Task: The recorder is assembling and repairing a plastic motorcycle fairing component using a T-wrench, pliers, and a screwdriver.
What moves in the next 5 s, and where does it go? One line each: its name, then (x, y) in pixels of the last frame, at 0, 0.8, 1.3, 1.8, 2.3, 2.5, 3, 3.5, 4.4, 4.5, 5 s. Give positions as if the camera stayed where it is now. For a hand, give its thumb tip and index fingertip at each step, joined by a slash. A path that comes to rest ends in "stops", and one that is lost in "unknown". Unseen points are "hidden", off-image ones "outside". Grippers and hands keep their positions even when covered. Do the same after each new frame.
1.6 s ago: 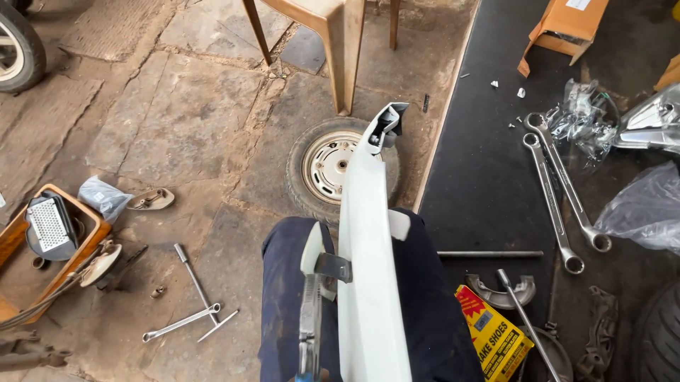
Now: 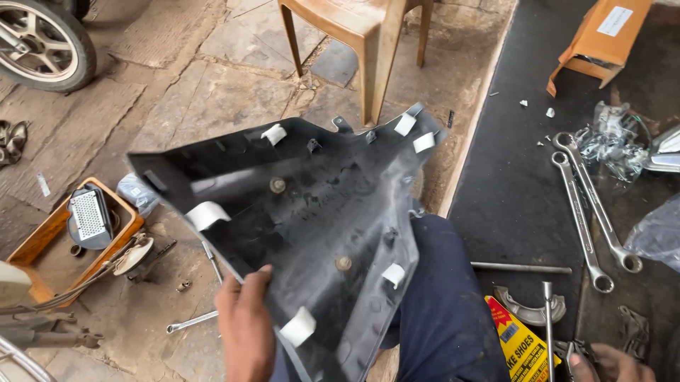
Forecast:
black and white plastic fairing panel: (313, 228) (395, 271) (391, 284) (403, 289) (403, 289) (400, 287) (399, 290) (403, 293) (407, 293) (408, 292) (406, 298)
white foam pad: (393, 275) outside outside outside outside (385, 338) hidden hidden hidden hidden hidden
white foam pad: (299, 326) (283, 318) (270, 312) (270, 312) (270, 312) (270, 312) (273, 321) (279, 328) (298, 327) (292, 328) (300, 326)
white foam pad: (207, 215) (303, 209) (319, 216) stops
white foam pad: (274, 134) (390, 197) (400, 210) stops
left hand: (266, 272)/(275, 269) (298, 272)/(285, 245) outside/(355, 362) outside/(362, 369) outside/(357, 370) (319, 358)/(319, 342) (293, 350)/(271, 308) (297, 345)/(273, 307) (293, 336)/(286, 305) (293, 337)/(286, 306) (290, 332)/(283, 305)

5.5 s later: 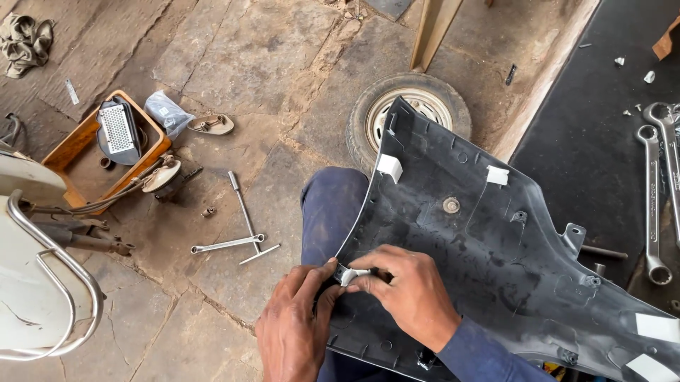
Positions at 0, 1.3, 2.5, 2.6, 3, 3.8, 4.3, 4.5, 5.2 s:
left hand: (342, 289)/(333, 256) (346, 287)/(335, 256) (346, 294)/(346, 279) (345, 296)/(348, 276) (332, 286)/(342, 260) (332, 303)/(342, 280) (356, 246)/(354, 240) (371, 271)/(352, 262) (328, 285)/(328, 271)
right hand: (355, 284)/(352, 265) (356, 273)/(359, 266) (383, 243)/(391, 250) (384, 243)/(392, 250) (366, 276)/(377, 265) (377, 245)/(384, 242) (381, 225)/(392, 211) (359, 292)/(368, 263) (346, 294)/(350, 277)

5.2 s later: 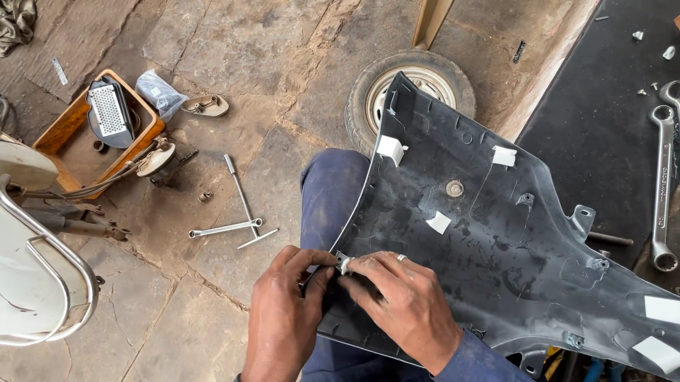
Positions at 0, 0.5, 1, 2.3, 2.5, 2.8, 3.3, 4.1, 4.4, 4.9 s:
right hand: (349, 280)/(353, 262) (352, 273)/(357, 264) (371, 262)/(366, 249) (353, 267)/(356, 255) (358, 266)/(356, 257) (358, 269)/(357, 256) (360, 265)/(357, 258) (361, 266)/(361, 254) (354, 263)/(365, 256) (382, 252)/(389, 249)

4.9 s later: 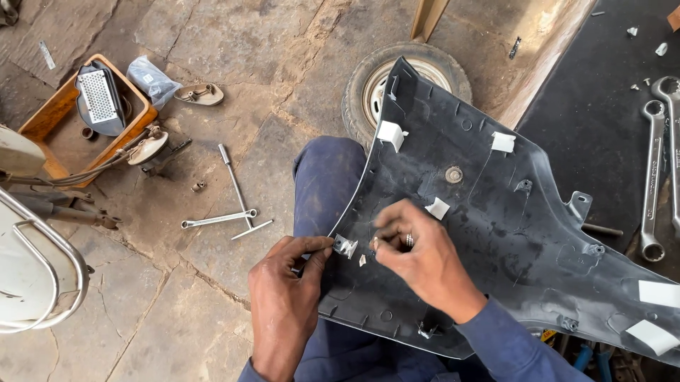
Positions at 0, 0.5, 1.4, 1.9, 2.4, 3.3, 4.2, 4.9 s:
white foam pad: (391, 135) (391, 135) (394, 132) (398, 149) (402, 144) (398, 147) stops
left hand: (328, 250)/(328, 238) (322, 270)/(343, 244) (384, 159)/(379, 134) (387, 163)/(378, 144) (397, 156)/(392, 147) (394, 168)/(389, 147) (392, 165)/(385, 147) (391, 166)/(384, 149)
right hand: (378, 241)/(385, 238) (458, 197)/(445, 212) (394, 133)/(404, 120) (405, 133)/(400, 136) (403, 160)/(392, 134) (402, 167)/(409, 148) (406, 156)/(408, 150) (401, 152)/(396, 138)

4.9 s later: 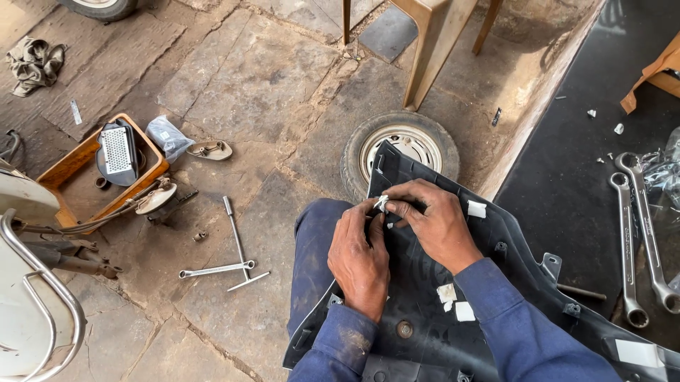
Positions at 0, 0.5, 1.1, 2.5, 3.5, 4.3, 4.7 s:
black and white plastic fairing panel: (454, 296) (451, 295) (449, 296) (451, 293) (447, 283) stops
white foam pad: (381, 203) (380, 202) (383, 203) (479, 68) hidden hidden hidden
white foam pad: (476, 209) (476, 209) (476, 209) (476, 209) (477, 184) (465, 179) (508, 163)
left hand: (379, 216)/(373, 201) (380, 217)/(369, 199) (378, 213)/(375, 201) (389, 208)/(391, 201) (461, 223)/(465, 198) (453, 212)/(463, 194) (453, 217)/(453, 197)
right hand: (389, 204)/(385, 192) (411, 215)/(393, 208) (389, 207)/(392, 198) (502, 131)/(521, 104) (496, 182)/(487, 190) (467, 184)/(470, 178) (509, 162)/(513, 159)

